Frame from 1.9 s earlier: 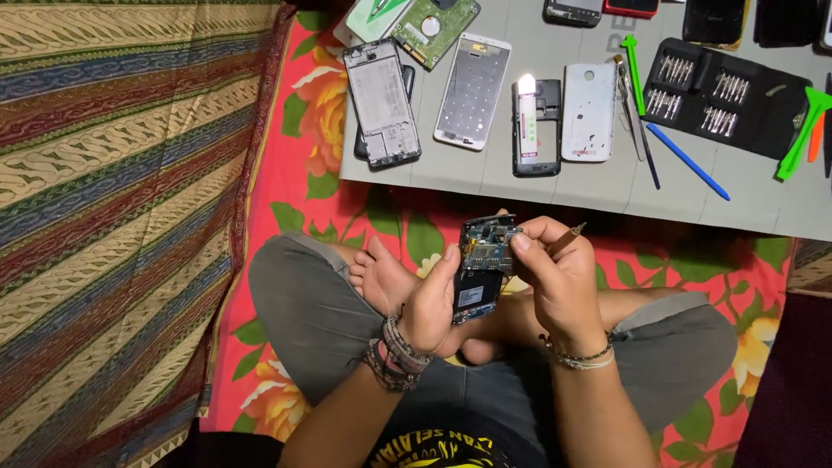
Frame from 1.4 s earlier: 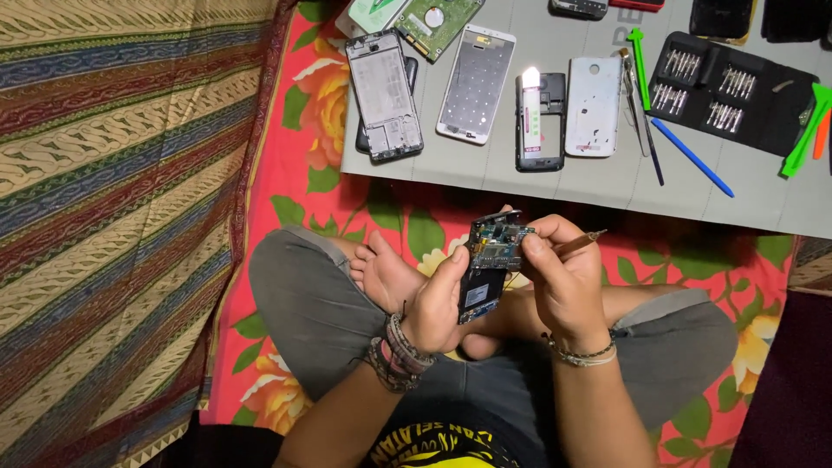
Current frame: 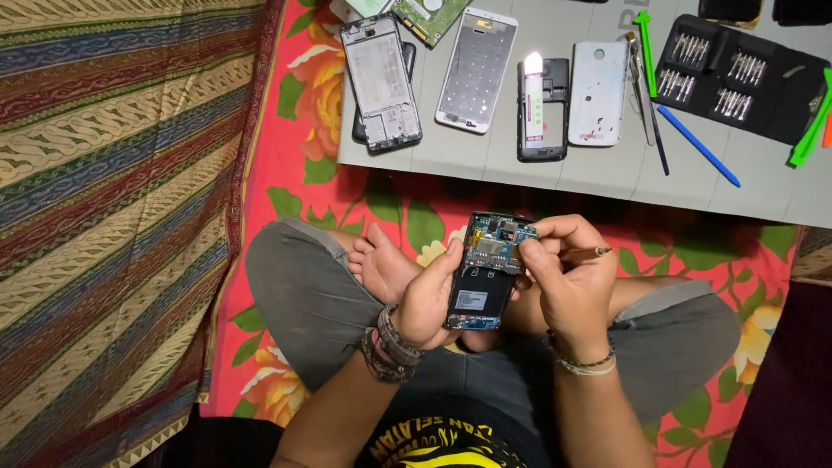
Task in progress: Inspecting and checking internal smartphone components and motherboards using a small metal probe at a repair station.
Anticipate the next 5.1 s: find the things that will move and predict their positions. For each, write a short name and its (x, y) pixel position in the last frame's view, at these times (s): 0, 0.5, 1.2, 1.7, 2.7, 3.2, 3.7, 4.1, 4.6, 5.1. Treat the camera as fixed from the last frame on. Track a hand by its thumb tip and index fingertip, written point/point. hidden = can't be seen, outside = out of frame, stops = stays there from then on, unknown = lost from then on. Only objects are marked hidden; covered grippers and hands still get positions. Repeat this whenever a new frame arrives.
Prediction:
left hand: (455, 236)/(498, 242) (461, 230)/(504, 248) (469, 251)/(513, 253) (471, 235)/(500, 246) (456, 247)/(502, 263) (456, 267)/(494, 264) (455, 273)/(485, 269) (477, 273)/(497, 275) (475, 261)/(497, 269) (493, 273)/(511, 259)
right hand: (526, 241)/(530, 232) (532, 240)/(531, 238) (538, 237)/(532, 245) (529, 238)/(533, 238) (534, 249)/(534, 237) (527, 276)/(529, 258) (537, 281)/(546, 251) (532, 284)/(538, 258) (526, 273)/(529, 258) (532, 254)/(527, 253)

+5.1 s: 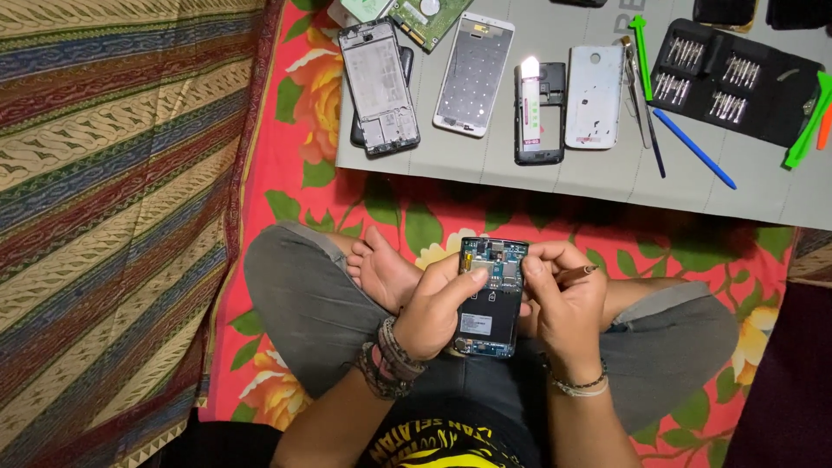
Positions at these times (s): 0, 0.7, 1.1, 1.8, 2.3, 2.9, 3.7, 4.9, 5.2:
left hand: (493, 276)/(511, 262) (486, 274)/(501, 263) (475, 260)/(496, 247) (472, 286)/(493, 260) (463, 282)/(481, 249) (466, 282)/(489, 251) (467, 271)/(469, 280) (464, 281)/(473, 308) (462, 269)/(475, 283)
right hand: (532, 257)/(527, 256) (521, 266)/(524, 247) (519, 258)/(522, 229) (515, 260)/(518, 228) (499, 273)/(511, 221) (530, 272)/(521, 228) (504, 293)/(508, 248) (482, 314)/(495, 265) (491, 294)/(505, 257)

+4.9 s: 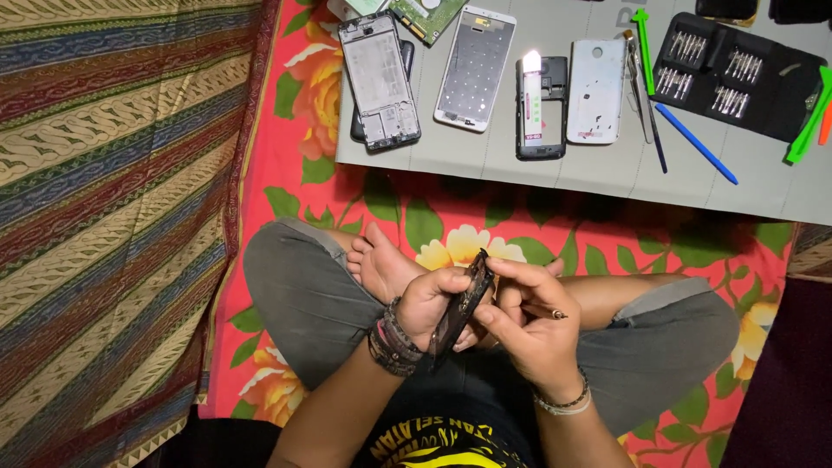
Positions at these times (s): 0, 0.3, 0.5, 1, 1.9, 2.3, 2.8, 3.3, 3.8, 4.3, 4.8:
left hand: (463, 279)/(472, 306) (461, 267)/(475, 281) (470, 264)/(474, 271) (487, 276)/(474, 298) (476, 268)/(473, 282) (476, 271)/(471, 278) (484, 269)/(478, 285) (481, 260)/(487, 275) (476, 251)/(467, 292) (482, 253)/(474, 292) (468, 241)/(477, 265)
right hand: (481, 312)/(494, 263) (491, 292)/(505, 255) (502, 274)/(499, 269) (510, 274)/(510, 281) (495, 263)/(498, 280) (489, 268)/(492, 281) (501, 258)/(500, 272) (497, 257)/(495, 273) (497, 254)/(495, 279) (505, 259)/(499, 280) (603, 156)/(605, 151)

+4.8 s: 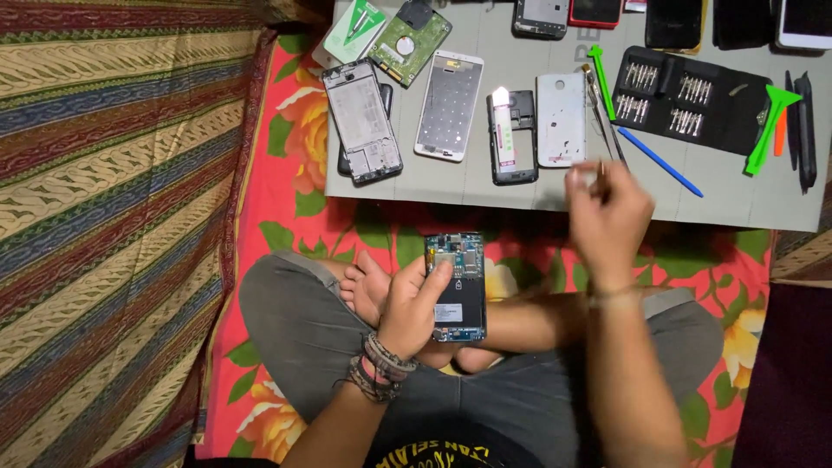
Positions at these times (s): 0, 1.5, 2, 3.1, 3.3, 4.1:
left hand: (449, 261)/(459, 283) (455, 303)/(468, 254) (468, 324)/(474, 259) (474, 326)/(486, 268) (470, 324)/(486, 265) (455, 300)/(471, 257)
right hand: (571, 176)/(572, 171) (517, 297)/(507, 287) (516, 330)/(523, 314) (524, 329)/(533, 310) (527, 327)/(533, 307) (485, 299)/(496, 282)

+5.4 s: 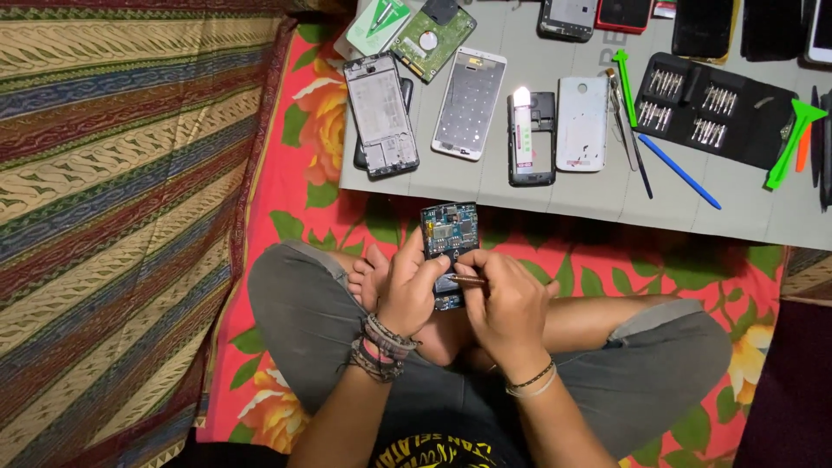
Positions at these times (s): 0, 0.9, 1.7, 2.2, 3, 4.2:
left hand: (447, 262)/(440, 212) (460, 267)/(453, 225) (456, 261)/(448, 217) (452, 260)/(438, 229) (452, 257)/(453, 219) (461, 265)/(470, 231)
right hand: (464, 266)/(465, 263) (481, 276)/(486, 258) (476, 277)/(482, 264) (469, 265)/(467, 259) (507, 250)/(503, 245) (510, 245)/(508, 242)

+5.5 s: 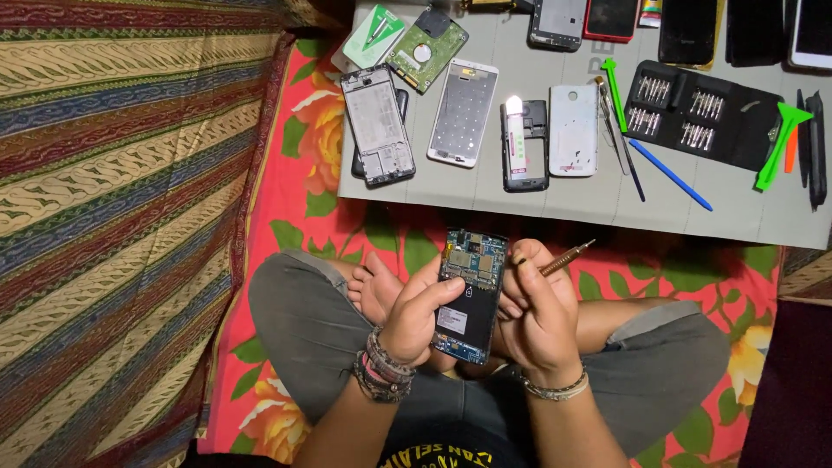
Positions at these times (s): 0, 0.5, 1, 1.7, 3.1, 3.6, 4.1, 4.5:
left hand: (459, 279)/(476, 251) (461, 283)/(473, 248) (460, 280)/(471, 244) (480, 298)/(488, 261) (491, 309)/(492, 271) (481, 283)/(492, 263) (460, 278)/(468, 234) (446, 264)/(457, 235)
right hand: (524, 259)/(518, 256) (530, 260)/(524, 253) (520, 271)/(516, 265) (521, 270)/(519, 266) (507, 265)/(503, 261) (513, 264)/(509, 259) (511, 270)/(509, 266) (524, 257)/(522, 252)

